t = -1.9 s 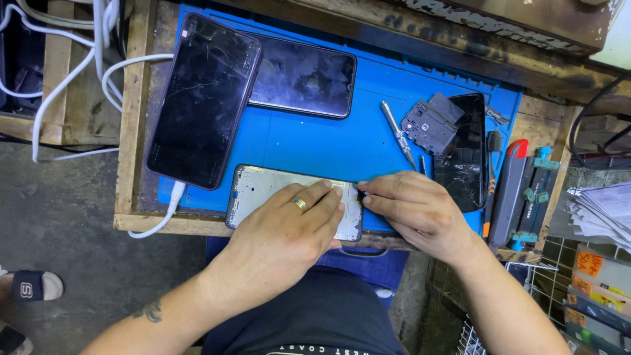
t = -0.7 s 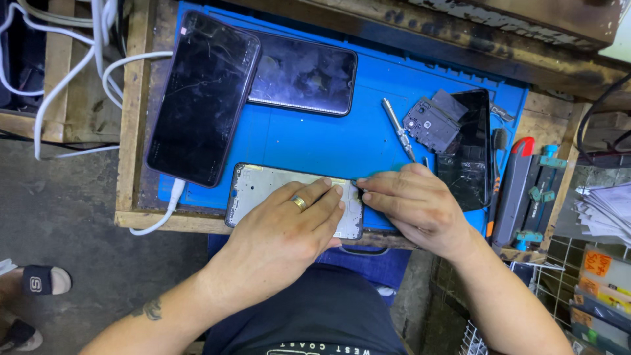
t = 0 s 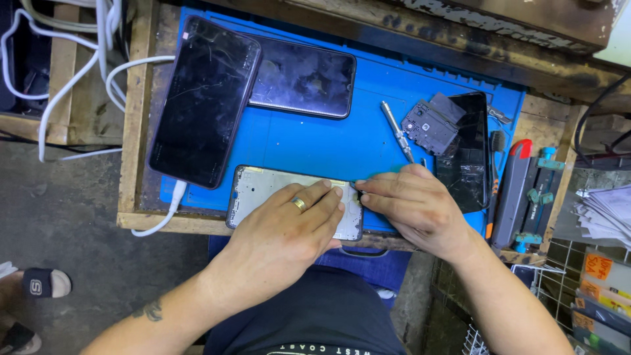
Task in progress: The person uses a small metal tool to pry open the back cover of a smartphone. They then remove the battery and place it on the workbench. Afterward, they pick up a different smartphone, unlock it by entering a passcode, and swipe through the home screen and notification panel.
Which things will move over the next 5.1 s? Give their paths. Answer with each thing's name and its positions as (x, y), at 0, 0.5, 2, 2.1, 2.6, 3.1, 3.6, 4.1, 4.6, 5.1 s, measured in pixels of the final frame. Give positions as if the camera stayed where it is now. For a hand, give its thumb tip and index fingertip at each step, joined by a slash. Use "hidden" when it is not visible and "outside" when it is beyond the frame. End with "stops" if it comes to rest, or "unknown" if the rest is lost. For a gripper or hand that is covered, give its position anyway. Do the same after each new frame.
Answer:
brown-handled blade tool: (358, 189) (347, 188) (354, 190) (353, 189) (352, 190) (343, 184) (353, 189) (347, 186) (353, 189) (352, 189)
right hand: (377, 208)/(363, 197) (368, 207)/(354, 196) (369, 207)/(360, 196) (370, 207)/(360, 196) (370, 207)/(357, 196) (360, 204)/(349, 191) (369, 205)/(359, 195) (366, 202)/(352, 190) (369, 204)/(358, 194) (368, 205)/(359, 194)

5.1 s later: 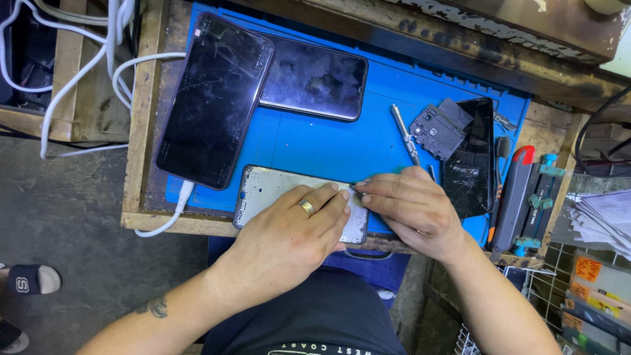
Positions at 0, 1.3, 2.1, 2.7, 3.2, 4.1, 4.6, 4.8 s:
brown-handled blade tool: (359, 191) (351, 190) (347, 189) (344, 190) stops
right hand: (374, 208)/(366, 197) (372, 209)/(357, 195) (365, 209)/(352, 198) (364, 210)/(350, 195) (365, 209)/(351, 195) (357, 204)/(346, 191) stops

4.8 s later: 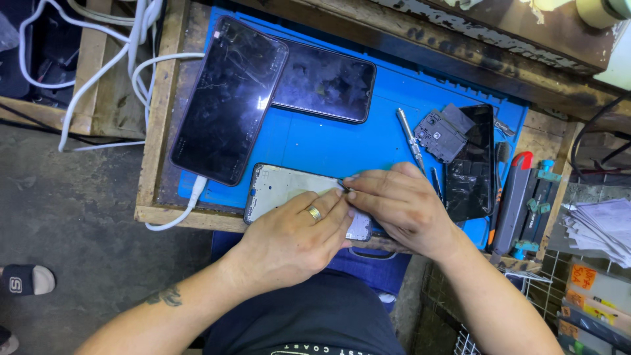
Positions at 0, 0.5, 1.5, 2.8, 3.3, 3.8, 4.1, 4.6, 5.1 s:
disassembled phone frame: (308, 202) (308, 202) (307, 201) (310, 210) (310, 209) (316, 213) (324, 223) (328, 231) (330, 231)
brown-handled blade tool: (345, 187) (328, 182) (379, 186) (347, 188) (361, 181) (475, 265) (409, 235) (391, 245) (382, 242)
left hand: (341, 243)/(346, 209) (338, 247)/(344, 214) (339, 246)/(344, 212) (341, 252)/(344, 223) (344, 253)/(346, 224) (344, 256)/(349, 231) (345, 270)/(355, 248) (306, 240)/(318, 213) (308, 240)/(319, 212)
right hand: (359, 205)/(350, 193) (349, 203)/(336, 188) (363, 178)/(357, 166) (332, 181)/(328, 167) (341, 176)/(336, 160) (446, 274)/(439, 256) (387, 232)/(384, 214) (364, 233)/(364, 212) (362, 232)/(358, 216)

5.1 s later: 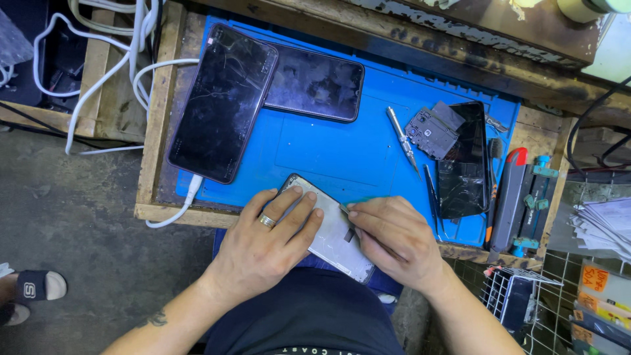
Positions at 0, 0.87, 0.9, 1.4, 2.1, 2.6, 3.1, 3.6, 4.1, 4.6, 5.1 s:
brown-handled blade tool: (378, 238) (327, 198) (328, 199) (339, 203) (329, 196) (327, 196) (313, 190) (313, 186) (325, 185) (365, 176) (336, 190)
right hand: (358, 229)/(352, 213) (339, 222)/(332, 201) (339, 222)/(332, 201) (351, 226)/(343, 206) (343, 224)/(335, 201) (336, 216)/(327, 196) (326, 211)/(318, 188) (325, 203)/(317, 184) (314, 189)/(305, 170) (343, 167)/(341, 155) (320, 187)/(316, 173)

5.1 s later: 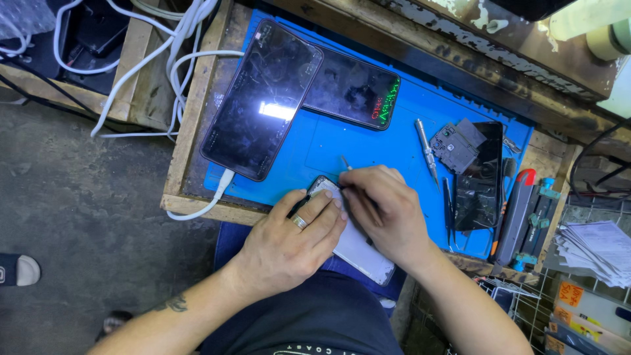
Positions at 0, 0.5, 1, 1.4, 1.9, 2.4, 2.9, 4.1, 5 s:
brown-handled blade tool: (364, 197) (362, 198) (361, 201) (367, 207) (373, 205) (371, 215) (365, 223) (350, 197) (367, 208)
right hand: (347, 192)/(345, 179) (345, 193)/(341, 182) (341, 195)/(338, 185) (347, 204)/(342, 190) (351, 202)/(350, 190) (351, 207)/(348, 195) (340, 209)/(338, 194) (332, 188)/(333, 177) (343, 202)/(344, 192)

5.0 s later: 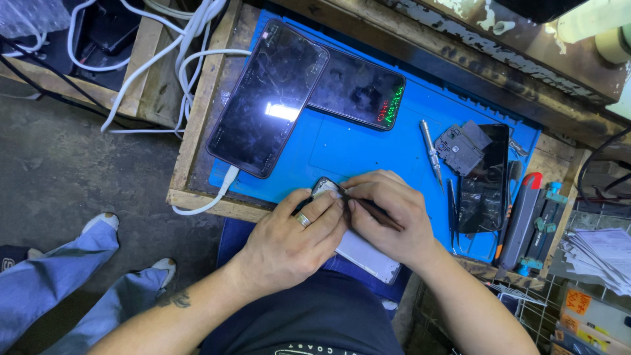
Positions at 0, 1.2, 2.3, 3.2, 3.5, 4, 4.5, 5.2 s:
disassembled phone frame: (352, 233) (353, 233) (355, 232) (416, 202) (427, 200) (427, 220) (413, 213) (472, 238)
brown-handled blade tool: (374, 209) (370, 206) (369, 197) (475, 231) (474, 222) (470, 230) (495, 234) (508, 238)
left hand: (334, 238)/(342, 213) (334, 239)/(340, 217) (333, 239)/(343, 216) (404, 227)/(401, 209) (417, 221)/(417, 205) (438, 207)/(448, 182) (434, 190)/(441, 166) (459, 220)/(469, 208)
right hand: (349, 203)/(351, 193) (345, 201)/(346, 191) (345, 195)/(344, 188) (450, 222)/(450, 206) (454, 212)/(453, 195) (449, 222)/(451, 202) (480, 222)/(489, 203) (496, 228)/(509, 216)

